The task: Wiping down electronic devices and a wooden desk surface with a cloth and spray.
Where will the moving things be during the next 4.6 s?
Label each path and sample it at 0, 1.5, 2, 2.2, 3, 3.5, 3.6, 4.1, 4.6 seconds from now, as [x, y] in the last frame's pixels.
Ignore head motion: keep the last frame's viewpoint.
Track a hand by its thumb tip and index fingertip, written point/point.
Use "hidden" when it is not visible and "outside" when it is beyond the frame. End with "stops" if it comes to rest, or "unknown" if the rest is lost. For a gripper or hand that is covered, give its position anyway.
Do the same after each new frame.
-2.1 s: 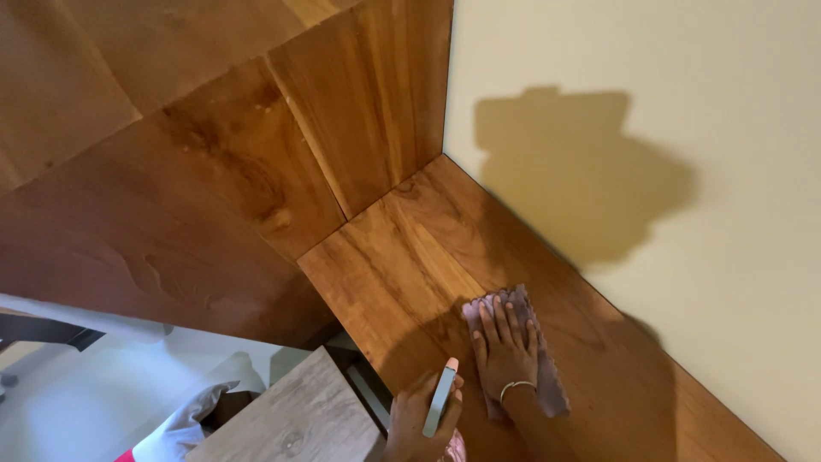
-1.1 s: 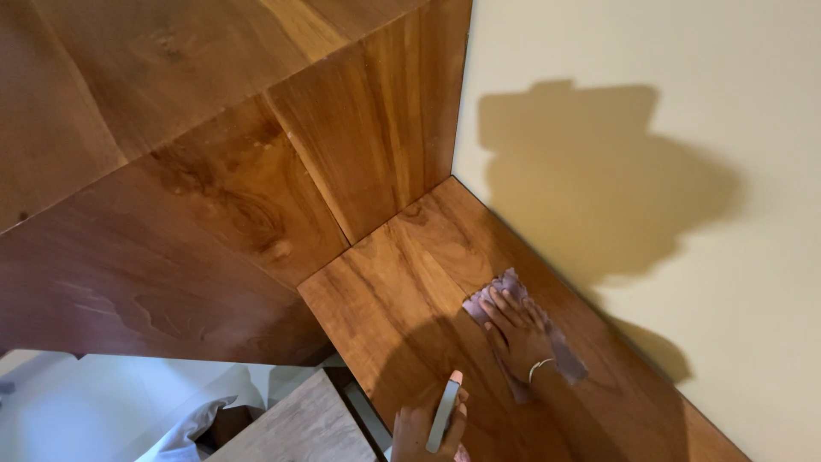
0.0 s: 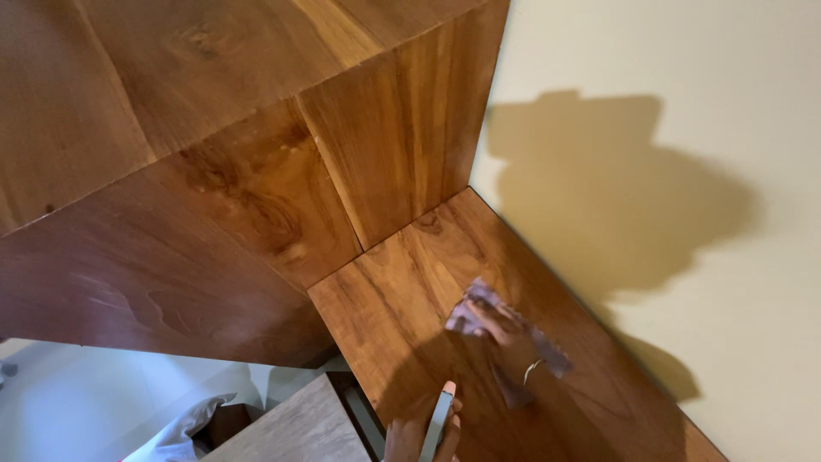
purple cleaning cloth: [504, 336] [506, 262] [496, 234] [467, 247] [389, 288] [362, 304] [363, 306] [374, 344] [413, 391]
pink spray bottle with grey trigger head: [437, 430] [431, 398] [436, 404] [426, 402] [386, 417] [376, 427] [373, 431] [369, 451] [372, 457]
left hand: [452, 423]/[453, 411] [441, 399]/[444, 380] [448, 397]/[445, 399] [430, 387]/[438, 391] [394, 414]/[398, 400] [386, 420]/[389, 406] [382, 422]/[387, 409] [383, 441]/[386, 420] [382, 442]/[388, 424]
right hand: [481, 326]/[471, 303] [477, 256]/[478, 232] [464, 221]/[471, 200] [433, 238]/[443, 215] [354, 284]/[362, 255] [328, 307]/[324, 275] [331, 307]/[322, 280] [345, 388]/[332, 368] [371, 415]/[362, 372]

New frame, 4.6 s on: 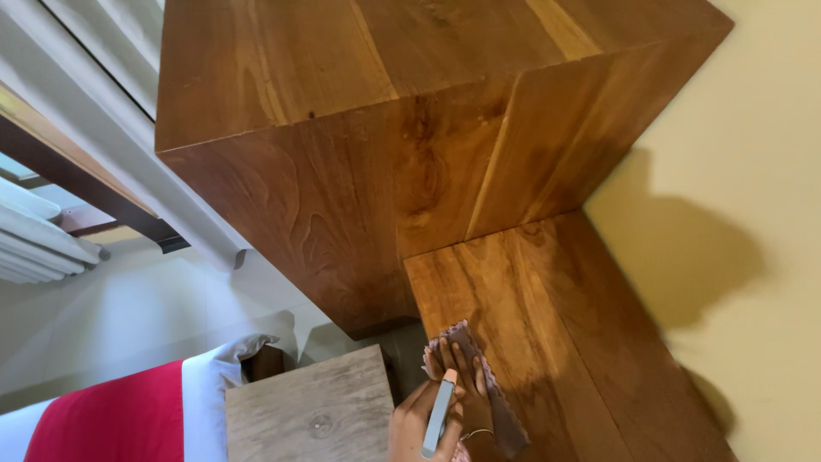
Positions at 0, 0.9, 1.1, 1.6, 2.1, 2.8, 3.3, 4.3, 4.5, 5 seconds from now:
purple cleaning cloth: [473, 382] [480, 342] [488, 356] [486, 331] [507, 383] [472, 315] [483, 390] [555, 364] [566, 415] outside
pink spray bottle with grey trigger head: [441, 425] [438, 435] [447, 436] [431, 440] [451, 435] [436, 431] [455, 442] [487, 460] [489, 455] outside
left hand: [454, 414]/[461, 401] [453, 423]/[456, 406] [461, 429]/[466, 409] [441, 433]/[447, 416] [464, 431]/[470, 415] [448, 425]/[454, 411] [467, 429]/[471, 411] [500, 452]/[499, 445] [502, 436]/[483, 447] [553, 431]/[536, 433]
right hand: [425, 392]/[430, 349] [450, 331]/[452, 302] [458, 356]/[459, 324] [459, 315]/[462, 294] [476, 371]/[484, 340] [436, 306]/[448, 277] [446, 409]/[446, 361] [523, 347]/[540, 318] [535, 392]/[537, 382] [579, 439]/[609, 416]

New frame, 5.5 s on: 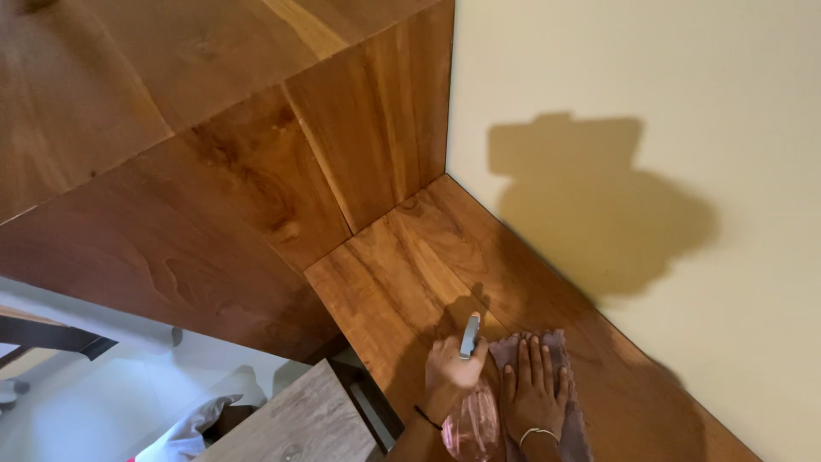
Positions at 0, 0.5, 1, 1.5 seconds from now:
purple cleaning cloth: [536, 391] [533, 386] [539, 315] [519, 345]
pink spray bottle with grey trigger head: [472, 391] [469, 384] [457, 382] [457, 385]
left hand: [481, 344]/[475, 351] [487, 347]/[487, 341] [468, 369]/[473, 354] [467, 367]/[469, 358]
right hand: [507, 371]/[527, 342] [494, 383]/[507, 346] [509, 297]/[521, 269] [488, 341]/[486, 309]

